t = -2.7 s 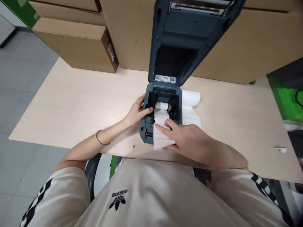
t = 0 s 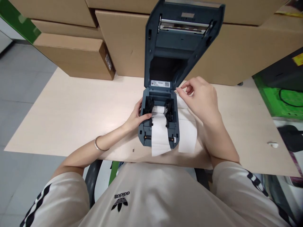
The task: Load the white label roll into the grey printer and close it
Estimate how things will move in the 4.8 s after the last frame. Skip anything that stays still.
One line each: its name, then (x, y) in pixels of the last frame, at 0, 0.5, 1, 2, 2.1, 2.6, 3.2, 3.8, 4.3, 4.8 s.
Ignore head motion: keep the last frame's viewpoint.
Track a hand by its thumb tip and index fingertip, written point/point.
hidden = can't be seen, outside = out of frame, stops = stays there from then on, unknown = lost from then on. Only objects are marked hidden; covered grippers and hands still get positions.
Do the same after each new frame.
large white label roll: (182, 101) (182, 101) (182, 101) (180, 99) (182, 101) (187, 101) (159, 103) (158, 104) (159, 107) (159, 107)
small white paper roll: (159, 110) (158, 112) (210, 103) (197, 105) stops
left hand: (151, 114)/(147, 97) (146, 113)/(148, 97) stops
right hand: (177, 89)/(178, 90) (157, 111)/(155, 113) (198, 108)/(199, 99) (181, 108)/(175, 95) (182, 109)/(177, 99) (183, 115)/(185, 87) (160, 111)/(155, 94) (158, 112)/(153, 95) (158, 161)/(149, 138) (160, 157)/(150, 138)

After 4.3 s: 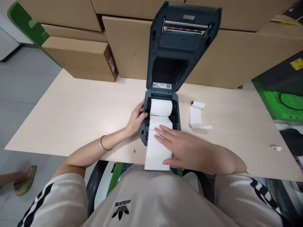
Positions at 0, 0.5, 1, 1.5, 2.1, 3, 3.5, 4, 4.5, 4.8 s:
grey label printer with hinged lid: (162, 93) (162, 93) (162, 93) (163, 94) (163, 93) (163, 115) (163, 116) (162, 94) stops
left hand: (146, 114)/(149, 99) (146, 113)/(147, 99) (147, 113)/(147, 99) (144, 107)/(147, 99) (136, 100)/(147, 99) (139, 100)/(147, 97) unknown
right hand: (160, 161)/(151, 138) (162, 158)/(152, 138) (158, 149)/(150, 131) (177, 126)/(178, 125) (215, 63)/(186, 67) (184, 130)/(171, 95) (177, 126)/(166, 96) (194, 80)/(186, 73) (181, 87)/(185, 74) (159, 114)/(159, 97)

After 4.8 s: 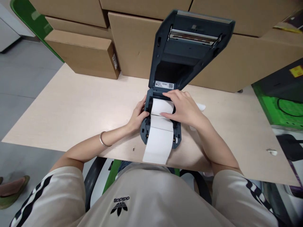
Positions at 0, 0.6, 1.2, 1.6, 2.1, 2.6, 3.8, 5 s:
grey label printer with hinged lid: (163, 92) (163, 90) (163, 95) (163, 95) (163, 95) (163, 93) (164, 95) (169, 112)
large white label roll: (162, 107) (167, 105) (190, 95) (189, 99) stops
small white paper roll: (201, 107) (201, 107) (201, 107) (201, 107) (207, 103) (178, 102) (161, 110) (162, 109)
left hand: (148, 113)/(149, 95) (148, 113)/(149, 95) (147, 113)/(148, 95) (147, 113)/(148, 95) (148, 113)/(148, 95) (148, 113)/(148, 95) (151, 113)/(148, 94) (139, 99)/(152, 94)
right hand: (160, 113)/(161, 96) (166, 115)/(164, 98) (187, 103)/(189, 88) (187, 104)/(191, 89) (203, 107)/(205, 106) (174, 106)/(171, 98) (171, 137)/(161, 137) (191, 97)/(175, 85)

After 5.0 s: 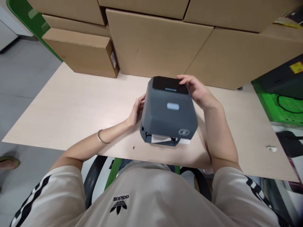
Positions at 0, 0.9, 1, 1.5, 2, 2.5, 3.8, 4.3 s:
grey label printer with hinged lid: (168, 110) (169, 102) (165, 93) (163, 93) (163, 91) (163, 90) (163, 94) (163, 87)
large white label roll: (188, 96) (188, 96) (188, 96) (188, 96) (188, 96) (188, 96) (187, 98) (171, 103)
small white paper roll: (160, 138) (160, 138) (160, 138) (160, 138) (159, 107) (165, 106) (205, 124) (205, 124)
right hand: (190, 95)/(174, 83) (185, 102)/(184, 78) (188, 88)/(190, 76) (195, 72)/(195, 77) (160, 108)/(154, 105) (167, 110)/(165, 107) (187, 105)/(182, 92) (172, 116)/(165, 93)

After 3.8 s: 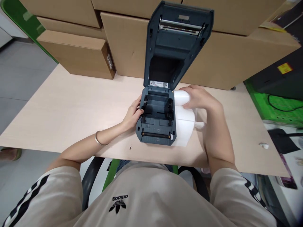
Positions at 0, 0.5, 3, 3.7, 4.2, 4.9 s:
grey label printer with hinged lid: (159, 95) (158, 87) (160, 112) (160, 113) (160, 113) (160, 91)
large white label roll: (182, 98) (165, 103) hidden hidden hidden (158, 105)
left hand: (143, 110)/(144, 94) (142, 111)/(144, 94) (133, 99)/(142, 92) unknown
right hand: (183, 105)/(178, 92) (167, 115)/(160, 94) (170, 120)/(159, 90) (176, 120)/(170, 81) (177, 122)/(168, 80) (175, 89)/(172, 80)

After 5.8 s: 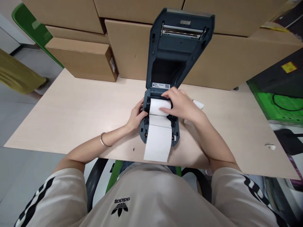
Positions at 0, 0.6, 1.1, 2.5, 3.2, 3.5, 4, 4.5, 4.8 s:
large white label roll: (160, 107) (176, 95) (186, 95) (184, 99) stops
small white paper roll: (198, 105) (198, 105) hidden (168, 101) (159, 107) (160, 110) stops
right hand: (161, 107)/(161, 94) (171, 109)/(173, 87) (183, 103)/(184, 89) (166, 105)/(159, 97) (165, 113)/(155, 114) (170, 133)/(160, 131) (164, 139)/(160, 133) (167, 140)/(162, 138) (182, 86)/(184, 83)

